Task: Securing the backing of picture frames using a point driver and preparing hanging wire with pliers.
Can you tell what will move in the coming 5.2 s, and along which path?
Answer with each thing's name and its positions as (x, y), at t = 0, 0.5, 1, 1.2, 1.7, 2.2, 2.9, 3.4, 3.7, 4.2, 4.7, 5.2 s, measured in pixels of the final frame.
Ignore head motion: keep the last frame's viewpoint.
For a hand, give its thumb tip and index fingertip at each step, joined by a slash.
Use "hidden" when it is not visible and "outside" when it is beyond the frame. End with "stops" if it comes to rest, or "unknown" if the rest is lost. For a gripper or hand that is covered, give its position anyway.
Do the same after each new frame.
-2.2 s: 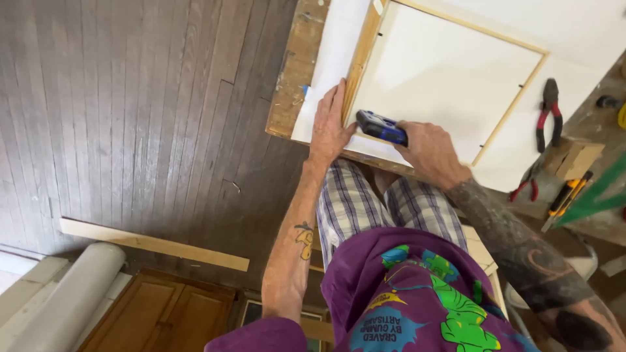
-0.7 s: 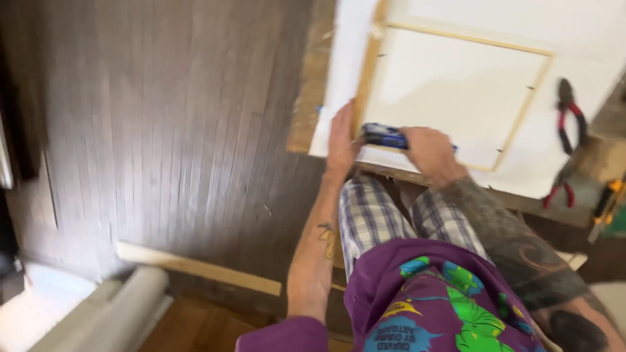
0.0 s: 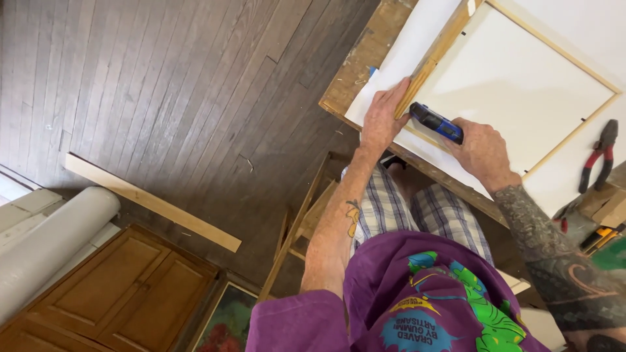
blue and black point driver: (442, 126) (442, 124) (439, 125) (439, 125) (439, 124) outside outside outside stops
light wooden picture frame with abstract print: (509, 88) (509, 88) (509, 88) (509, 88) (509, 88) (509, 88) (509, 88) (509, 88) (500, 105) (614, 149) outside outside
left hand: (408, 117)/(407, 78) (409, 117)/(405, 86) (408, 115)/(405, 87) (407, 116)/(403, 89) (405, 113)/(403, 89) (405, 102)/(400, 88) (416, 91)/(401, 73) (449, 157)/(443, 153) (466, 146)/(432, 154) (475, 181)/(475, 173) (531, 234)/(520, 159) (512, 241)/(504, 164)
right hand: (443, 136)/(451, 129) (443, 139)/(449, 128) (441, 138)/(448, 132) (439, 135)/(448, 135) (443, 137)/(455, 142) outside outside outside (529, 63)/(544, 50) outside outside outside

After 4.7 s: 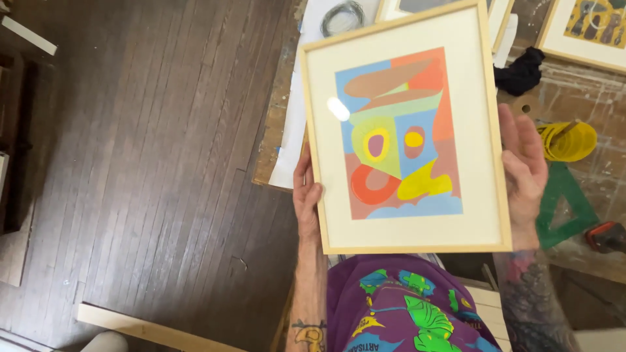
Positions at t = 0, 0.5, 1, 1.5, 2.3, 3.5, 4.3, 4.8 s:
blue and black point driver: (451, 84) (451, 84) (451, 84) (451, 84) (451, 84) (451, 84) (360, 90) (357, 88)
light wooden picture frame with abstract print: (404, 132) (406, 142) (416, 145) (427, 168) (379, 152) (372, 123) stops
wooden bracing block: (309, 127) (309, 127) (309, 127) (309, 127) (309, 127) (313, 105) (334, 97) (336, 96)
left hand: (319, 187)/(309, 152) (315, 196)/(306, 158) (306, 193)/(308, 155) (333, 186)/(317, 156) (328, 146)/(325, 137) (317, 121)/(295, 104) (337, 107)/(325, 100) (337, 104)/(326, 92)
right hand: (507, 157)/(522, 121) (512, 174)/(519, 134) (522, 170)/(529, 141) (521, 156)/(546, 139) (424, 167)/(429, 166) (443, 94)/(467, 63) (361, 97)/(362, 85) (360, 95)/(361, 84)

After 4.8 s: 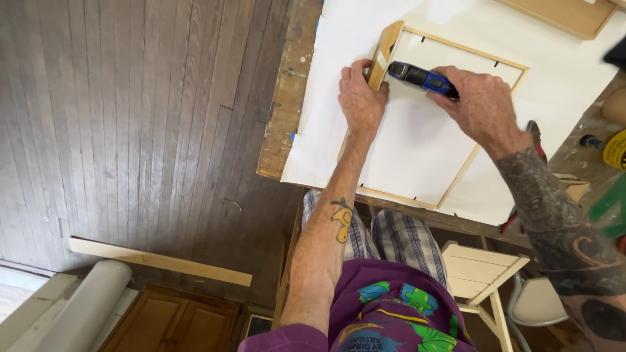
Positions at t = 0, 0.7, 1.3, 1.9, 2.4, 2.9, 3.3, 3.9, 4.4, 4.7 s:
blue and black point driver: (428, 80) (430, 80) (428, 81) (426, 83) (433, 86) (411, 124) (410, 124) (408, 125) (409, 125) (412, 150)
wooden bracing block: (380, 66) (378, 69) (390, 60) (387, 56) (388, 67) (367, 116) (364, 118) (366, 116) (366, 116) (360, 130)
left hand: (384, 87)/(370, 66) (394, 79)/(370, 69) (393, 78)/(371, 66) (387, 83)/(372, 68) (389, 88)/(373, 68) (373, 129)/(358, 102) (377, 118)/(359, 106) (377, 121)/(361, 106) (374, 122)/(361, 109) (360, 147)/(351, 119)
right hand: (431, 95)/(436, 73) (432, 94)/(436, 74) (434, 93)/(444, 88) (434, 98)/(449, 98) (440, 100)/(448, 100) (412, 135)/(424, 132) (408, 140)/(423, 136) (407, 141)/(422, 139) (406, 138)/(437, 146) (410, 170)/(419, 165)

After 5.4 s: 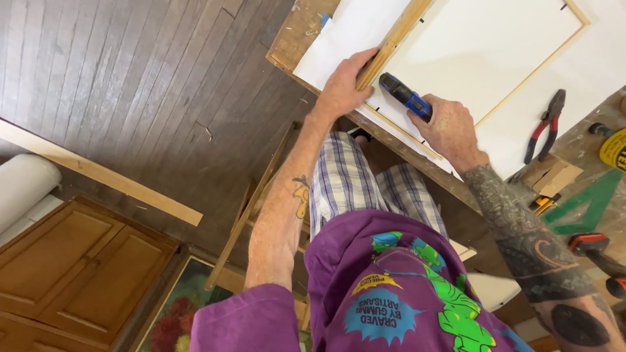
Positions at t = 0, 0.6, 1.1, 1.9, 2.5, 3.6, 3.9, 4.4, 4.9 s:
blue and black point driver: (411, 100) (410, 99) (409, 99) (406, 100) (525, 143) (513, 150) stops
light wooden picture frame with abstract print: (474, 64) (474, 64) (474, 64) (474, 64) (474, 64) (471, 66) (480, 64) (458, 19) (472, 54)
wooden bracing block: (393, 41) (398, 36) (400, 33) (401, 30) (411, 17) (393, 146) (402, 140) outside (580, 21)
left hand: (374, 90)/(376, 50) (380, 85)/(375, 55) (380, 88)/(374, 58) (378, 89)/(372, 61) (382, 74)/(373, 57) (416, 146)/(407, 142) (431, 140)/(415, 138) outside (511, 18)/outside
right hand: (408, 112)/(420, 113) (408, 112)/(421, 110) (409, 114)/(418, 110) (405, 114)/(422, 121) (530, 139)/(519, 144) outside outside (448, 130)/(441, 125) (435, 119)/(423, 124)

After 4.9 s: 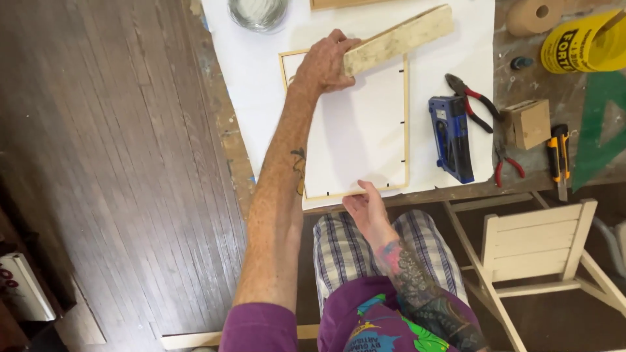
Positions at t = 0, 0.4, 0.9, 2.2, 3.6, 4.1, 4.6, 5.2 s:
blue and black point driver: (451, 137) (451, 137) (398, 100) (330, 85) (328, 80) (330, 82) (347, 104) (336, 136)
wooden bracing block: (396, 42) (306, 47) (275, 103) (286, 92) (289, 99) (290, 100) (287, 97) (294, 107)
left hand: (352, 81)/(358, 41) (305, 99)/(287, 82) (283, 128)/(267, 121) (301, 108)/(280, 103) (298, 95)/(283, 93) (298, 97)/(283, 95) (306, 122)/(280, 109) (315, 145)/(288, 127)
right hand: (360, 182)/(360, 187) (445, 160)/(480, 148) (391, 116)/(388, 94) (322, 95)/(318, 80) (316, 92)/(338, 86) (317, 94)/(349, 85) (345, 122)/(345, 109) (337, 149)/(336, 138)

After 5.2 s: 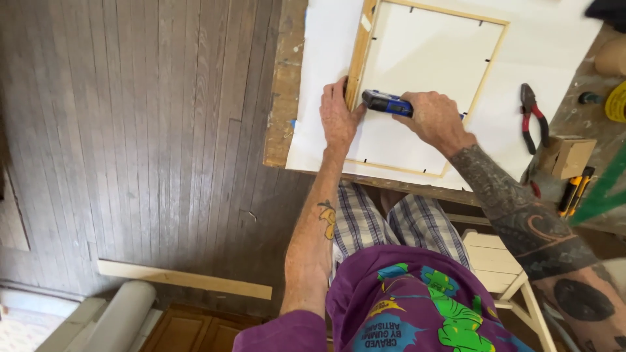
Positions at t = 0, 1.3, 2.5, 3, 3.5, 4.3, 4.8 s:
blue and black point driver: (394, 105) (393, 102) (392, 102) (391, 101) (387, 140) (379, 150) (376, 146)
wooden bracing block: (360, 59) (363, 54) (364, 56) (362, 53) (352, 89) (351, 92) (348, 86)
left hand: (364, 108)/(345, 78) (367, 105)/(347, 79) (364, 103)/(349, 87) (362, 102)/(349, 88) (350, 143)/(336, 117) (348, 151)/(338, 121) (350, 146)/(337, 122)
right hand: (400, 117)/(402, 106) (400, 115)/(400, 104) (398, 116)/(408, 109) (396, 107)/(416, 114) (395, 155)/(394, 143) (385, 161)/(381, 147) (385, 151)/(383, 148)

